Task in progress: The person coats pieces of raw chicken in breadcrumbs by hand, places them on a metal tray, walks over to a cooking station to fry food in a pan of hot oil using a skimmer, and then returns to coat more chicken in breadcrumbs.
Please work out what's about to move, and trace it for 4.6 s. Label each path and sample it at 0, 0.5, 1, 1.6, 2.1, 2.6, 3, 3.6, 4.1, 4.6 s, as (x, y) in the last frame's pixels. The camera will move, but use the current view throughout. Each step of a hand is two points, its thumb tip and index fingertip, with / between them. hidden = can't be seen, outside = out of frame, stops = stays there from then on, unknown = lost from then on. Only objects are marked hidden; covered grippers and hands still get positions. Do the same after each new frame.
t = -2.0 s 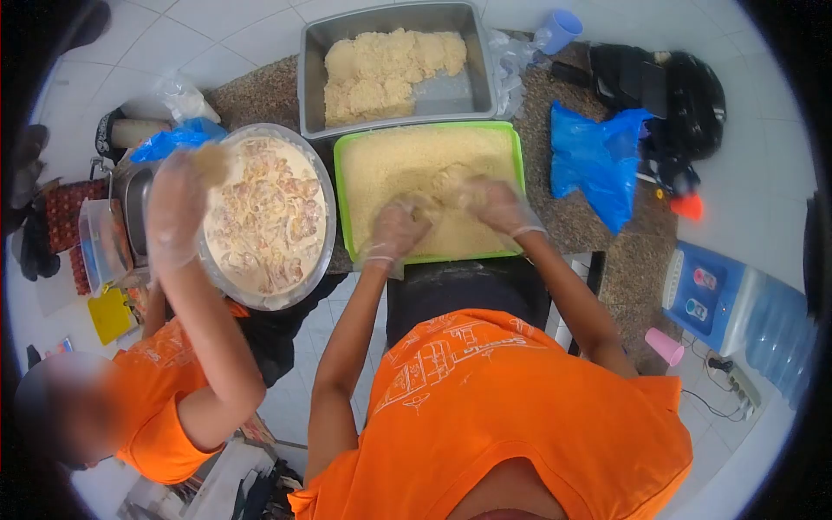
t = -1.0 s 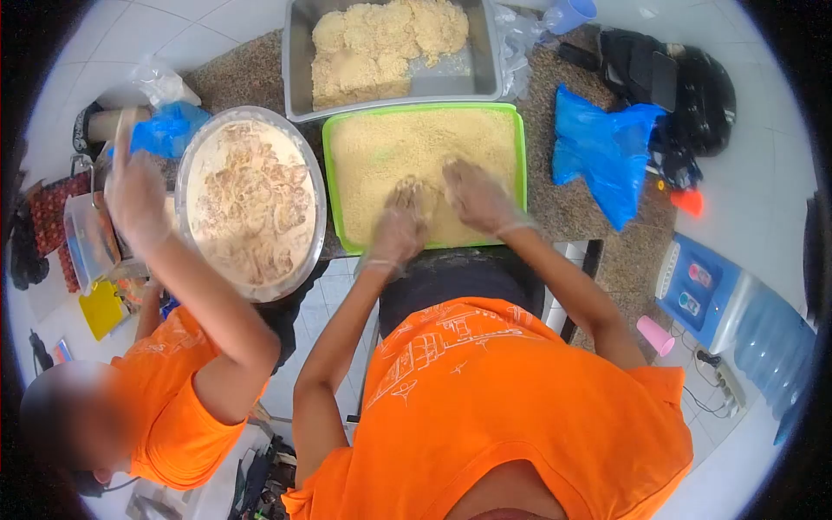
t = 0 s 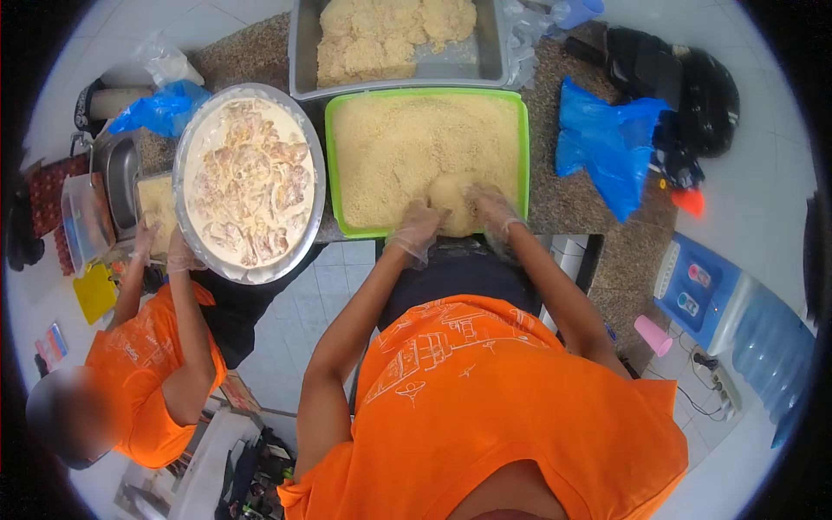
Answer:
breaded chicken piece: hidden hidden (410, 176) (418, 159) (439, 162) (425, 27) (397, 40) (415, 50) stops
breaded chicken piece: hidden hidden (428, 166) (451, 150) (480, 159) (465, 20) (437, 38) (449, 47) stops
left hand: (437, 220)/(430, 211) (420, 203)/(417, 175) (413, 191)/(411, 180) (414, 173)/(410, 150) (429, 172)/(445, 156) (416, 33)/(435, 10) (398, 39)/(410, 26) (463, 140)/(467, 128) (414, 149)/(436, 128) (446, 175)/(445, 148)
right hand: (466, 195)/(471, 192) (426, 189)/(420, 171) (434, 173)/(431, 162) (467, 160)/(457, 132) (495, 173)/(483, 144) (483, 33)/(476, 2) (444, 34)/(441, 23) (469, 135)/(458, 124) (460, 179)/(455, 170) (462, 157)/(461, 110)

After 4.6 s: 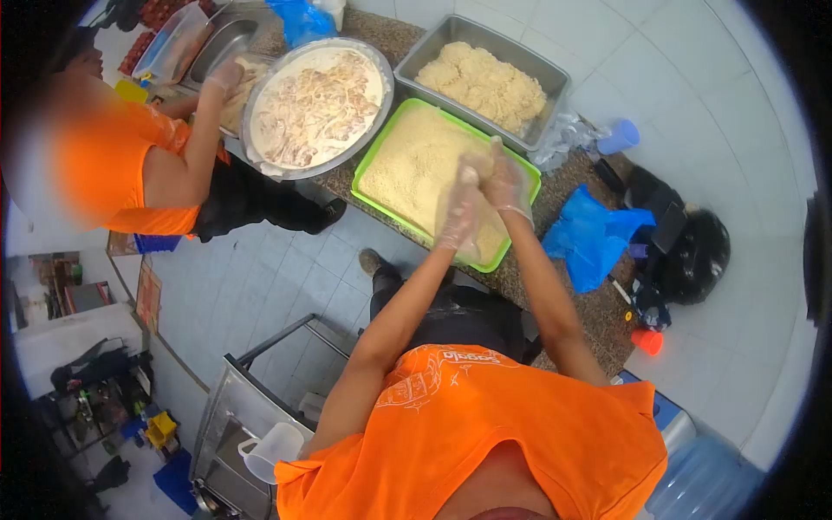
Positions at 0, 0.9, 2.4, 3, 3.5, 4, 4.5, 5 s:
left hand: (458, 180)/(468, 168) (230, 244)/(255, 237) (161, 339)/(167, 342) (102, 322)/(102, 324) (93, 300)/(96, 301) (64, 283)/(66, 283) (70, 275)/(72, 274) (66, 289)/(68, 291)
right hand: (477, 171)/(495, 140) (301, 221)/(307, 215) (133, 266)/(136, 262) (85, 265)/(88, 263) (81, 253)/(81, 251) (83, 236)/(85, 237) (69, 233)/(70, 233) (48, 271)/(49, 271)

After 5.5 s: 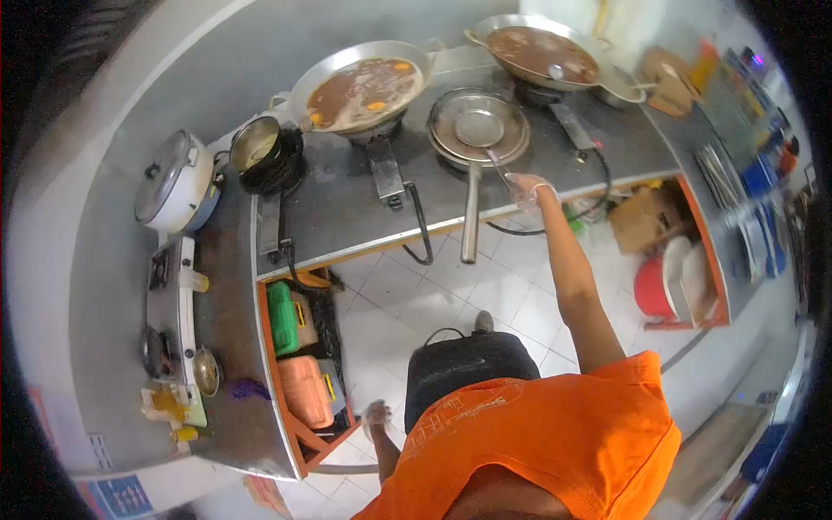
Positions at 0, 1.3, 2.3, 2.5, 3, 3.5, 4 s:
metal wire skimmer: (484, 135) (382, 88) (389, 68) (375, 69) (349, 81) (325, 103) (359, 85)
golden fried nuggets: (374, 107) (370, 81) (377, 63) (358, 63) (333, 79) (308, 102) (340, 81)
left hand: (382, 399)/(384, 398) (352, 319)/(358, 320) (345, 302)/(350, 303) (343, 301)/(349, 304) (342, 300)/(349, 302) (346, 309)/(351, 310) (348, 313)/(353, 315)
right hand: (509, 179)/(518, 185) (437, 105)/(436, 106) (410, 77)/(420, 80) (398, 84)/(409, 85) (373, 92)/(383, 91) (358, 109)/(360, 114) (386, 100)/(392, 106)

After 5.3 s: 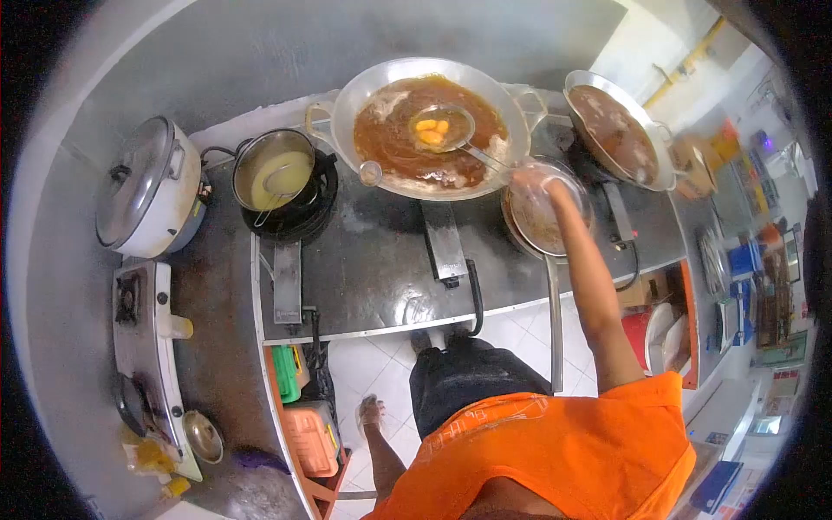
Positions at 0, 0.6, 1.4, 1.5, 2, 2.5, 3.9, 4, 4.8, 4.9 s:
metal wire skimmer: (454, 136) (451, 136) (573, 153) (580, 188) (570, 219) (557, 223) hidden hidden hidden hidden
golden fried nuggets: (432, 131) (445, 134) (465, 167) (465, 167) (465, 167) (465, 167) hidden hidden hidden hidden
left hand: (373, 395)/(376, 394) (394, 427)/(393, 424) (467, 476)/(470, 475) (460, 472)/(464, 472) (431, 463)/(430, 460) (447, 499)/(447, 495) outside outside outside outside
right hand: (510, 183)/(512, 186) (510, 177)/(511, 175) (594, 241)/(593, 235) (592, 268)/(591, 265) (582, 282)/(582, 280) (598, 284)/(580, 286) outside outside outside/(170, 518) outside/(162, 519)

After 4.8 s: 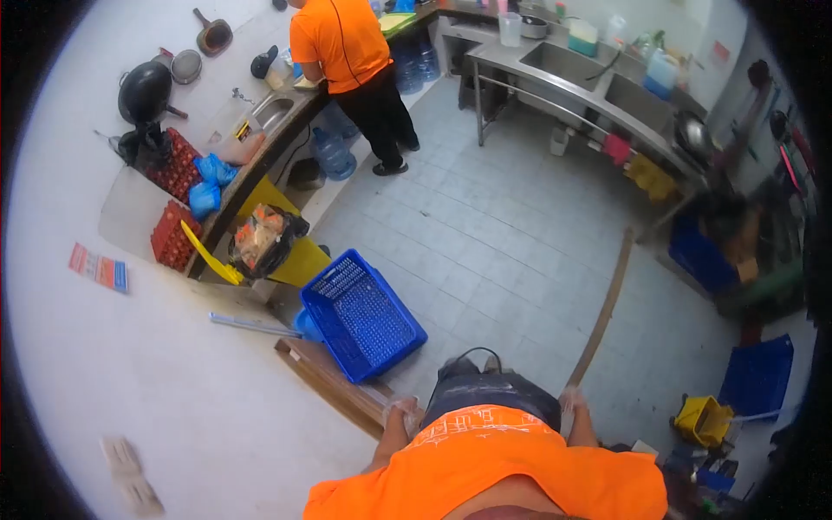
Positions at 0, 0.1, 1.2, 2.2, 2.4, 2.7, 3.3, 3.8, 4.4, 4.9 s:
left hand: (416, 399)/(414, 400) (416, 392)/(414, 393) (421, 50)/(423, 54) (403, 29)/(412, 27) (399, 32)/(410, 29) (397, 32)/(402, 27) (403, 26)/(404, 28) (388, 11)/(392, 12) (388, 14)/(388, 18) (370, 19)/(366, 21)
right hand: (560, 390)/(565, 395) (564, 344)/(571, 348) (450, 40)/(451, 42) (411, 17)/(411, 18) (409, 17)/(410, 19) (404, 19)/(404, 21) (405, 20)/(399, 21) (418, 8)/(414, 9) (372, 13)/(371, 15) (364, 23)/(359, 24)

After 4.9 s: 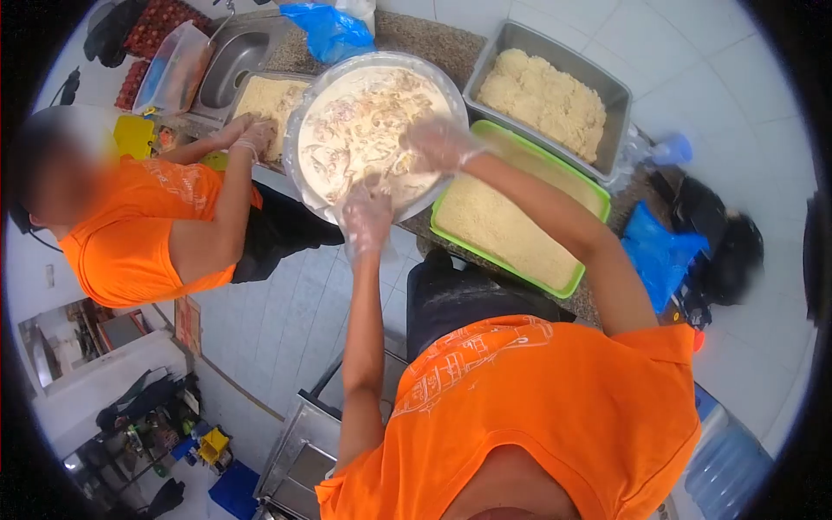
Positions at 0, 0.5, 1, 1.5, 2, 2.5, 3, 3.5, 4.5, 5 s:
battered raw chicken piece: hidden (359, 150) (358, 148) (360, 133) (512, 206) (514, 189) (516, 188) (519, 187) (524, 178) (520, 187)
battered raw chicken piece: hidden (403, 147) (411, 123) (488, 129) (549, 211) (541, 203) (541, 201) (542, 199) (545, 190) (547, 200)
left hand: (383, 192)/(377, 181) (367, 145)/(362, 141) (368, 148)/(362, 146) (370, 143)/(367, 136) (506, 183)/(508, 171) (496, 215)/(492, 186) (509, 242)/(502, 217) (521, 206)/(533, 182) (523, 195)/(524, 182) (515, 200)/(522, 183)
right hand: (416, 159)/(410, 140) (400, 146)/(401, 134) (409, 129)/(412, 115) (481, 131)/(493, 114) (553, 198)/(563, 188) (551, 235)/(568, 216) (531, 246)/(557, 232) (530, 211)/(543, 187) (538, 198)/(545, 188) (546, 209)/(549, 191)

